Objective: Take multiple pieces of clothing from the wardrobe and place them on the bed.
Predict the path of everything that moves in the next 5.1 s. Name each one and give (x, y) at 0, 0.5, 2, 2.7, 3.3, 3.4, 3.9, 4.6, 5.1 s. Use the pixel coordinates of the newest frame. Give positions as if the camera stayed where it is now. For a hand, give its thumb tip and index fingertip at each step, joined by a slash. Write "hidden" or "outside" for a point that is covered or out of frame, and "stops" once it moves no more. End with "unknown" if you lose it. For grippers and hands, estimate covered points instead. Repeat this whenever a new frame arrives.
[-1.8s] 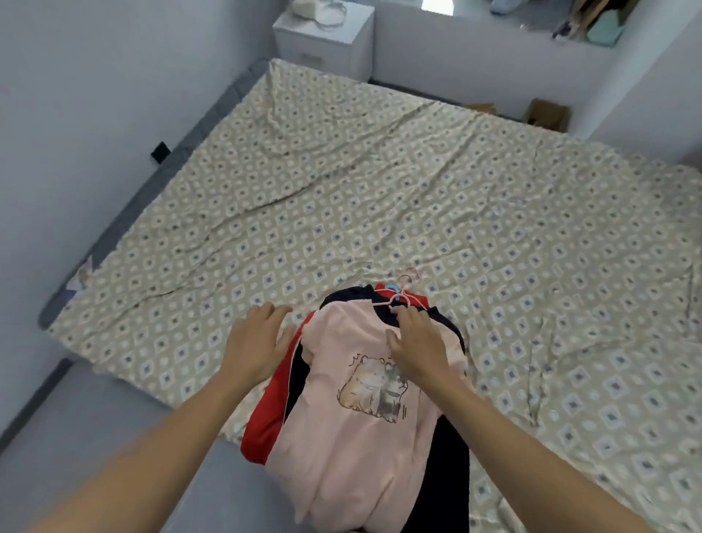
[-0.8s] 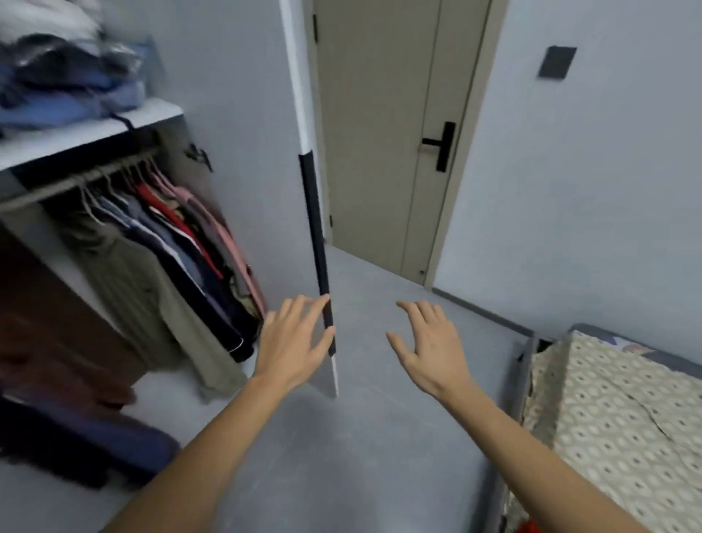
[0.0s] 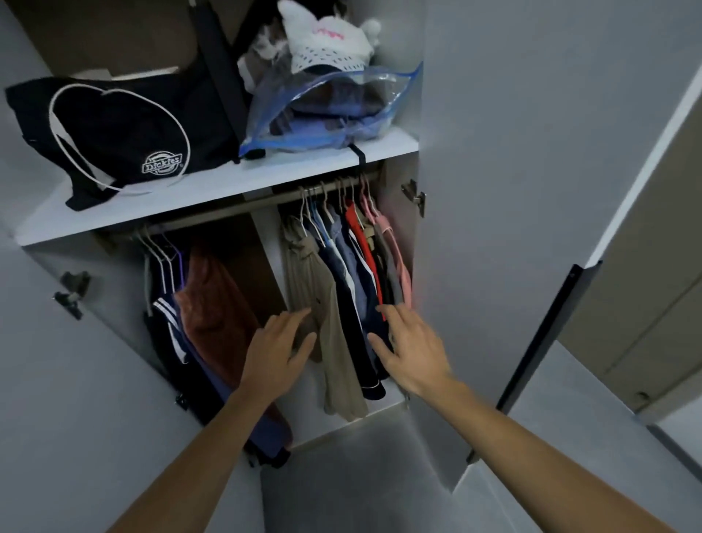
olive zip jacket on hanger: (321, 313) (321, 313) (310, 294) (337, 309) (400, 411) (427, 453) outside hidden hidden
left hand: (312, 332)/(308, 312) (300, 256)/(297, 245) (305, 231)/(292, 216) (318, 241)/(315, 231) (408, 315)/(393, 327) (450, 361)/(426, 368) outside unknown
right hand: (372, 331)/(381, 312) (317, 269)/(327, 257) (317, 245)/(322, 248) (365, 266)/(371, 272) (485, 428)/(494, 443) (541, 506)/(550, 521) unknown

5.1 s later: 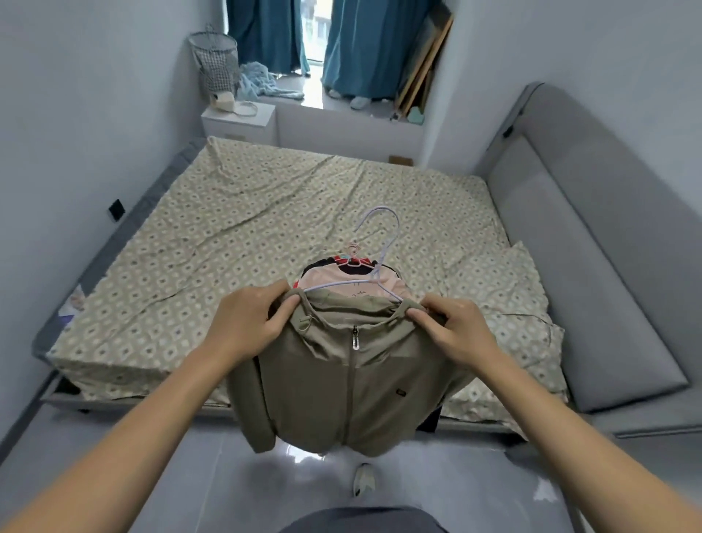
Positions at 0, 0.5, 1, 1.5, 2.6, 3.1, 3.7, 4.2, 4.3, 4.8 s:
olive zip jacket on hanger: (351, 379) (349, 370) (352, 341) (355, 336) (293, 380) stops
left hand: (296, 298)/(277, 310) (310, 264)/(299, 274) (335, 241)/(329, 247) (333, 242)/(329, 239) outside unknown
right hand: (411, 308)/(430, 322) (400, 278)/(416, 288) (394, 250)/(404, 255) (390, 246)/(392, 242) (115, 474)/(63, 472) outside unknown

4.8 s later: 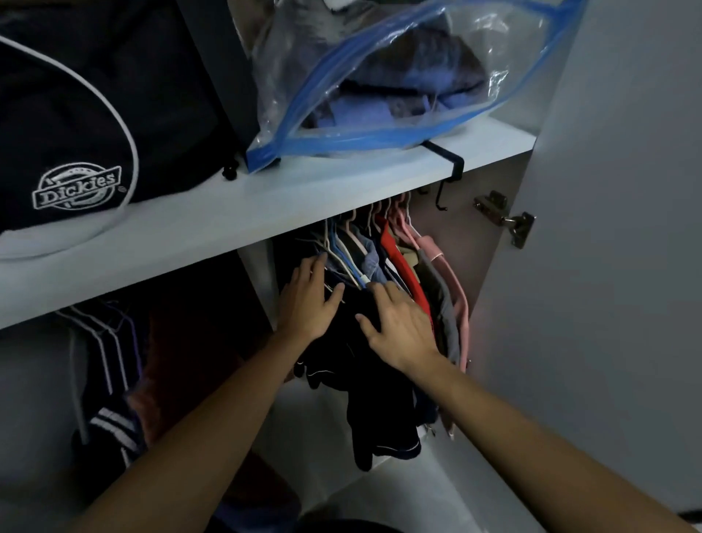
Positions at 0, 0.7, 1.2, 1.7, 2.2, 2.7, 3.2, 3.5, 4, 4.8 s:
navy velvet top with white piping on hanger: (356, 357) (352, 347) (355, 347) (355, 344) (365, 371) (425, 453) outside outside hidden hidden
left hand: (341, 285)/(323, 257) (334, 254)/(313, 242) (327, 248)/(307, 243) (319, 247)/(301, 245) (334, 271)/(313, 279) (418, 350)/(375, 377) outside unknown
right hand: (361, 315)/(373, 288) (363, 295)/(376, 287) (367, 288)/(376, 280) (368, 282)/(380, 280) (414, 310)/(432, 311) (581, 405)/(605, 418) outside unknown

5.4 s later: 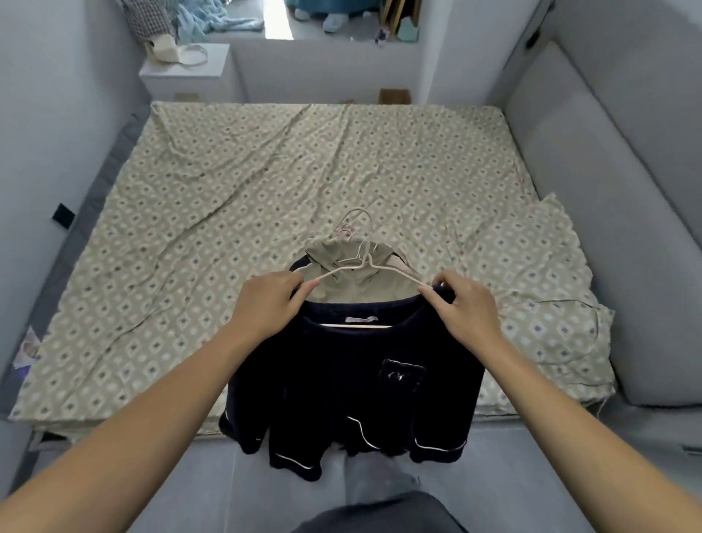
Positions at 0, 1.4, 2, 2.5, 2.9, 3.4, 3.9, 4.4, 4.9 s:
navy velvet top with white piping on hanger: (353, 385) (340, 347) stops
left hand: (313, 280)/(290, 300) outside unknown
right hand: (421, 286)/(435, 293) outside unknown

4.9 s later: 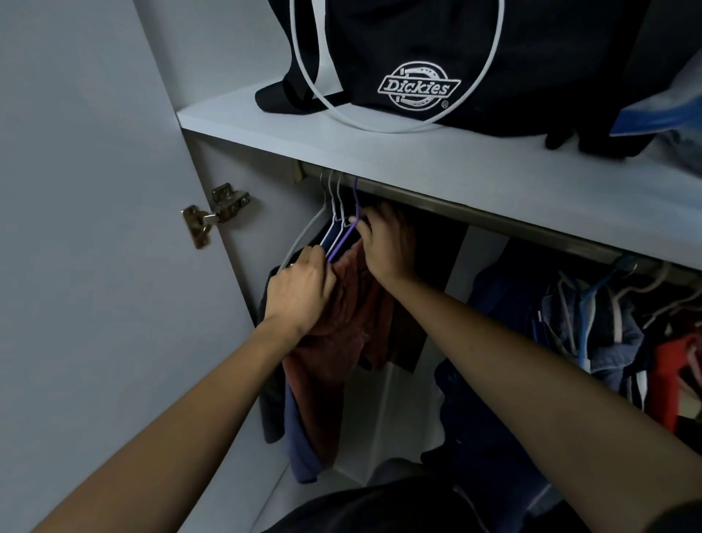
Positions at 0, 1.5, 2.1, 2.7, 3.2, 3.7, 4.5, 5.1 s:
rust fleece pants on purple hanger: (338, 330) outside hidden hidden hidden hidden hidden hidden
right hand: (358, 223)/(364, 222) outside unknown

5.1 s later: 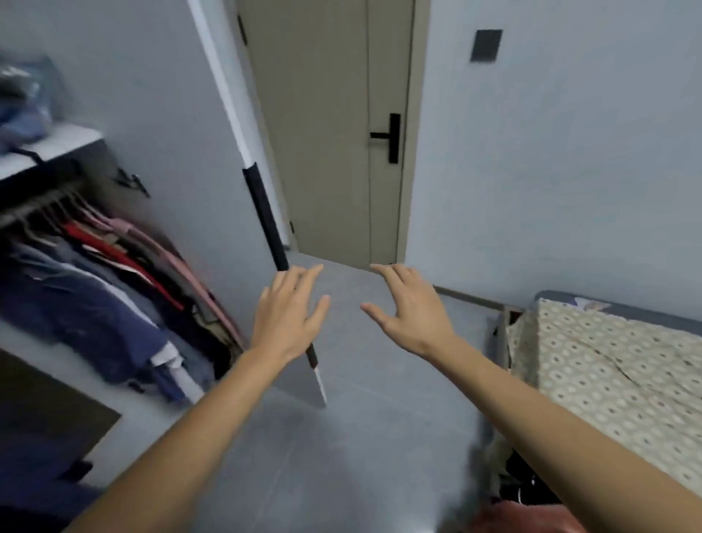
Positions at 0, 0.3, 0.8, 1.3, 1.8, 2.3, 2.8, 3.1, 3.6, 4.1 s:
blue embroidered T-shirt on blue hanger: (88, 319) (88, 319) (88, 319) (88, 319) (88, 319) (90, 315) (86, 311) (85, 304) (103, 306) (123, 329)
left hand: (324, 294)/(316, 267) (195, 287)/(183, 265) (97, 287)/(83, 283) (47, 287)/(33, 284) (36, 264)/(10, 253) (35, 256)/(8, 249) (30, 252)/(2, 252) (30, 248)/(2, 253) (43, 261)/(21, 269) (25, 287)/(23, 307)
right hand: (363, 300)/(375, 268) (230, 283)/(241, 253) (144, 262)/(145, 235) (87, 276)/(88, 255) (66, 286)/(73, 271) (73, 265)/(82, 264) (69, 255)/(79, 252) (68, 250)/(77, 246) (112, 246)/(120, 242) (157, 245)/(169, 246)

